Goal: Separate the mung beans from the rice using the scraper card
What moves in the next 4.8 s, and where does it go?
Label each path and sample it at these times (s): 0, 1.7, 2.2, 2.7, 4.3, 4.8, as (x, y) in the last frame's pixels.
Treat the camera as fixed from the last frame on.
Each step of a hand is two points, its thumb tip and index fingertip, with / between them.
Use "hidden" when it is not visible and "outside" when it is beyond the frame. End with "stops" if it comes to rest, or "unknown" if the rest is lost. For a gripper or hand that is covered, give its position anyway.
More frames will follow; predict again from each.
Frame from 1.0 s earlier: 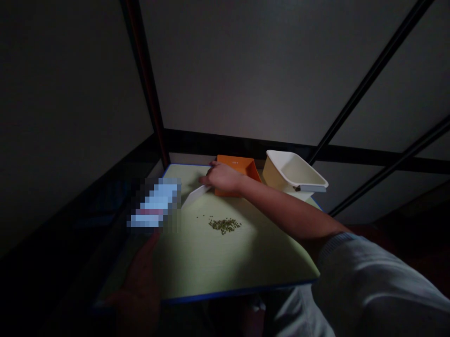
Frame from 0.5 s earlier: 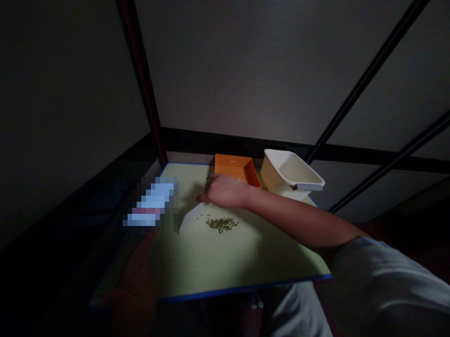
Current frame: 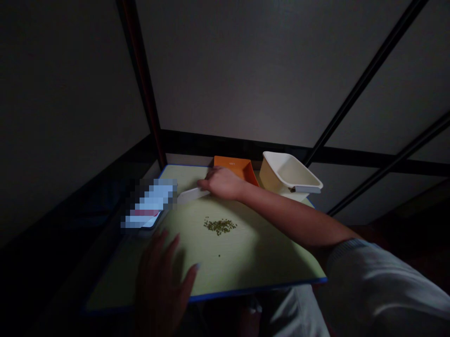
white scraper card: (192, 196) (251, 205) (254, 236) (252, 230) (271, 217) (253, 259)
right hand: (204, 187)/(203, 187) (268, 204)/(266, 207) (266, 221)/(262, 225) (267, 220)/(267, 227) (278, 222)/(275, 222) (267, 262)/(258, 256)

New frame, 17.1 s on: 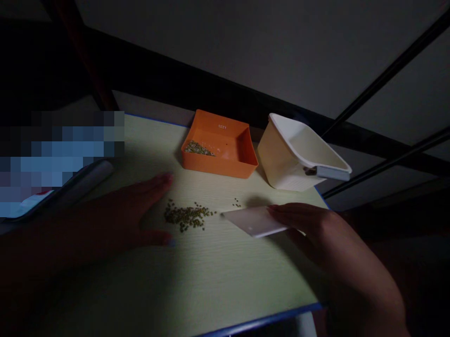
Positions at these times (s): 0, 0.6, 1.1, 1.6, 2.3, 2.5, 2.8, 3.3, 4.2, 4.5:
white scraper card: (256, 221) (253, 204) (254, 213) (240, 256) (240, 243) (239, 251) (235, 246) (240, 241) (239, 234) (243, 228)
right hand: (283, 223)/(264, 215) (273, 207)/(263, 206) (273, 210)/(260, 181) (275, 286)/(256, 266) (292, 276)/(258, 261) (265, 291)/(241, 265) (264, 286)/(233, 257) (262, 274)/(240, 247) (260, 271)/(236, 243) (260, 267)/(239, 235)

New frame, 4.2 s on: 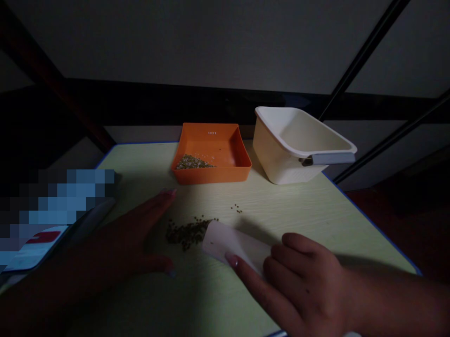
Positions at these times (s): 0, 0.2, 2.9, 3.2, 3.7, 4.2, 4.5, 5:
white scraper card: (236, 248) (239, 241) (252, 203) (256, 202) (260, 198) (258, 237) (243, 263) (248, 254)
left hand: (165, 255)/(165, 198) (164, 257)/(164, 198) (162, 254)/(160, 202) stops
right hand: (261, 287)/(234, 259) (262, 281)/(236, 250) (262, 205)/(266, 199) (268, 195)/(274, 200) (280, 192)/(281, 194) (284, 255)/(280, 246) (267, 291)/(255, 263) (273, 295)/(238, 276)

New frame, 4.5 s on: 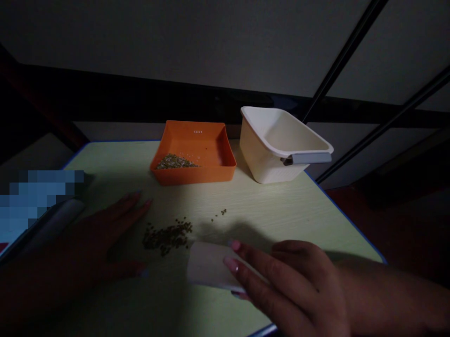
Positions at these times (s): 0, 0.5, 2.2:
white scraper card: (221, 267) (227, 258) (224, 202)
right hand: (244, 294)/(234, 267) (251, 298)/(216, 281) (246, 206)/(238, 205)

